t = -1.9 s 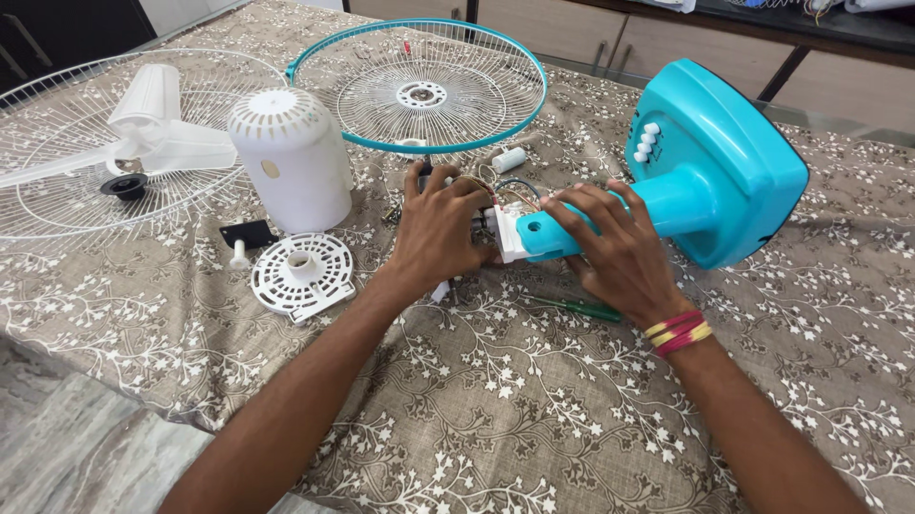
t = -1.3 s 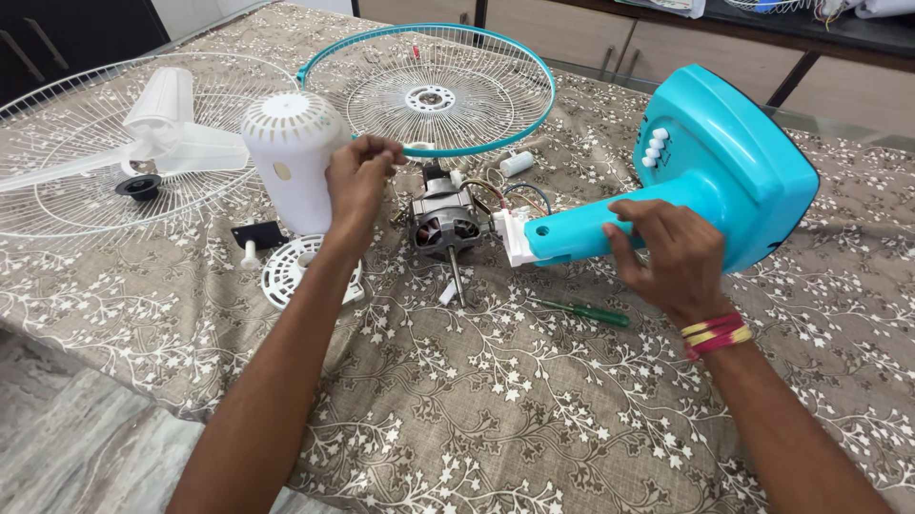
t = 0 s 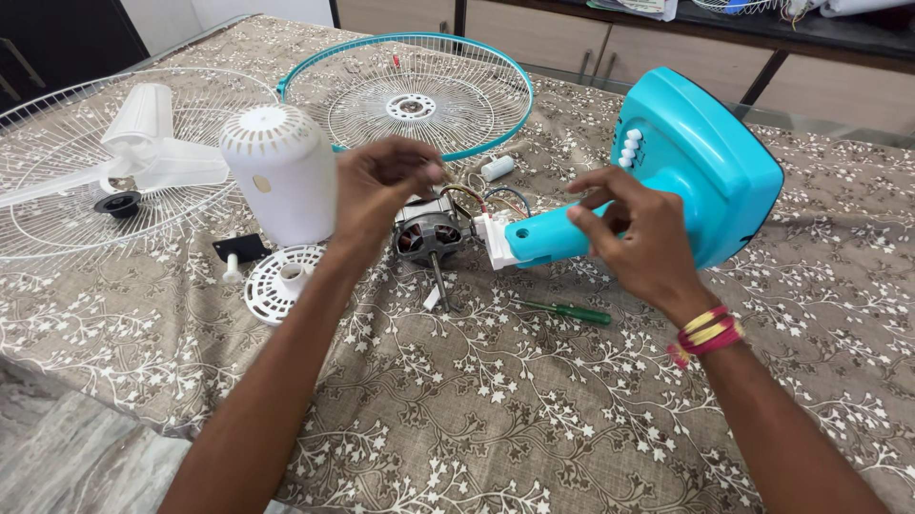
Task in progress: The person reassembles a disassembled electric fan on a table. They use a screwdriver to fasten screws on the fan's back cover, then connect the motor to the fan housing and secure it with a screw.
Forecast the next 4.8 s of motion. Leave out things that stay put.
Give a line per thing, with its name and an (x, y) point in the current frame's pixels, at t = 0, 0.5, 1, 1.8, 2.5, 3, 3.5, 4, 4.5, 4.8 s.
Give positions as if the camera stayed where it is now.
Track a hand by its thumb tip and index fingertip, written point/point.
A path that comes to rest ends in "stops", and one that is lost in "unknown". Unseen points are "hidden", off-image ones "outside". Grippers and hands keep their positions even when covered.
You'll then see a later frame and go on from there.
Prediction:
left hand: (437, 168)/(434, 154) (518, 240)/(514, 222) (504, 219)/(493, 244) (520, 262)/(521, 243) (520, 276)/(519, 260) (526, 280)/(517, 270) (521, 269)/(515, 250) (521, 240)/(525, 225) (513, 245)/(508, 206) (512, 229)/(515, 231)
right hand: (574, 215)/(573, 193) (534, 233)/(528, 234) (532, 253)/(542, 243) (548, 232)/(554, 226) (550, 231)/(556, 225) (550, 229)/(556, 223) (547, 232)/(553, 224) (550, 230)/(555, 226) (546, 237)/(553, 228) (545, 237)/(551, 229)

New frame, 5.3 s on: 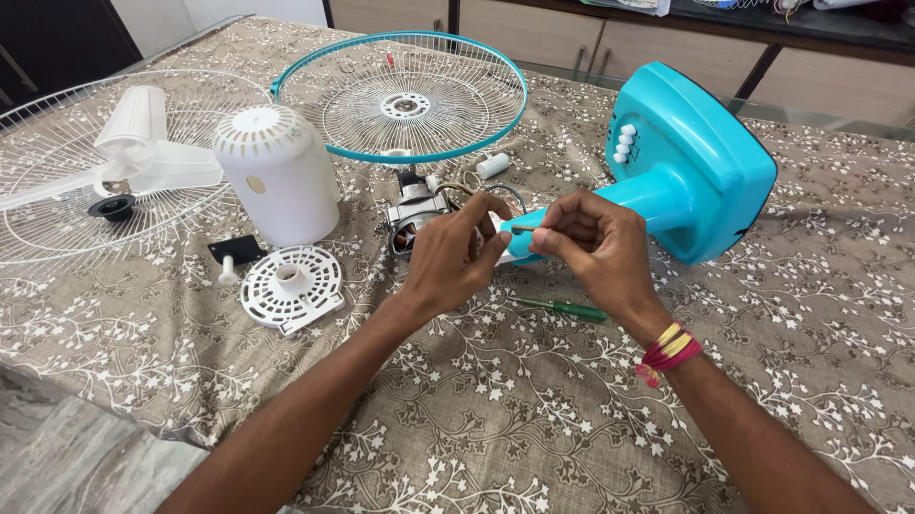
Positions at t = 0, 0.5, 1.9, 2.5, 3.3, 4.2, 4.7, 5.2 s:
long metal bolt: (523, 228) hidden hidden (530, 273) (527, 269) hidden hidden (523, 265)
left hand: (501, 235)/(504, 217) (496, 234)/(495, 229) (523, 272)/(520, 265) (497, 274)/(515, 224) (497, 270)/(513, 222) (500, 270)/(515, 226) (506, 270)/(514, 227) (512, 264)/(513, 223)
right hand: (540, 235)/(546, 226) (487, 442)/(491, 436) (527, 289)/(534, 278) (541, 286)/(536, 271) (548, 269)/(535, 250) (551, 261)/(540, 246) (542, 274)/(525, 251) (528, 274)/(523, 260)

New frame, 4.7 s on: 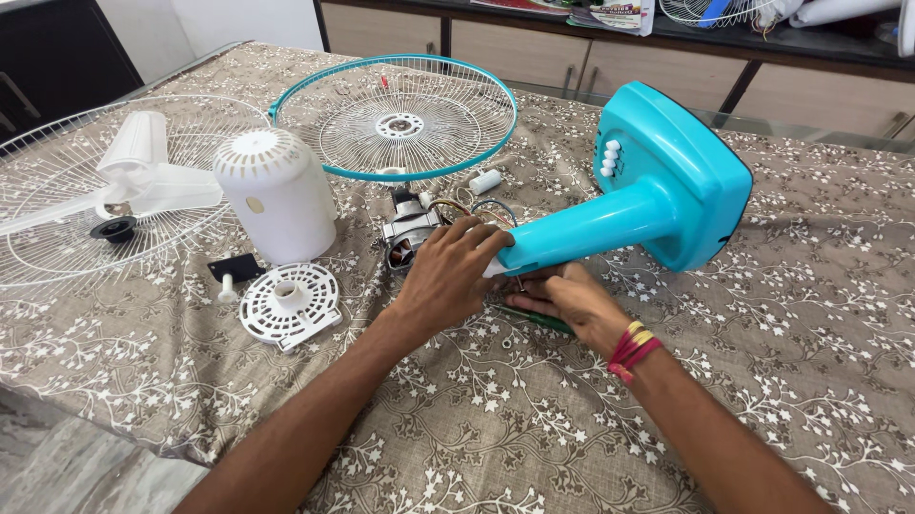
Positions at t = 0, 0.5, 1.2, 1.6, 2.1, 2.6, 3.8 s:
teal fan stand with base: (646, 203) (644, 202) (641, 192) (636, 184) (622, 159) (618, 150) (627, 158)
metal fan motor: (409, 233) (409, 233) (409, 233) (402, 231) (393, 227) stops
long metal bolt: hidden (516, 279) (517, 270) (518, 264) (512, 247) (506, 240) (508, 247)
left hand: (499, 283)/(506, 242) (505, 278)/(505, 238) (496, 265)/(501, 230) (497, 261)/(495, 230) (477, 246)/(483, 214) (477, 245)/(482, 207) (477, 244)/(495, 204)
right hand: (535, 286)/(518, 265) (522, 287)/(517, 273) (516, 280)/(512, 275) (523, 274)/(513, 265) (517, 260)/(519, 254) (510, 248)/(510, 240) (516, 248)/(514, 241)

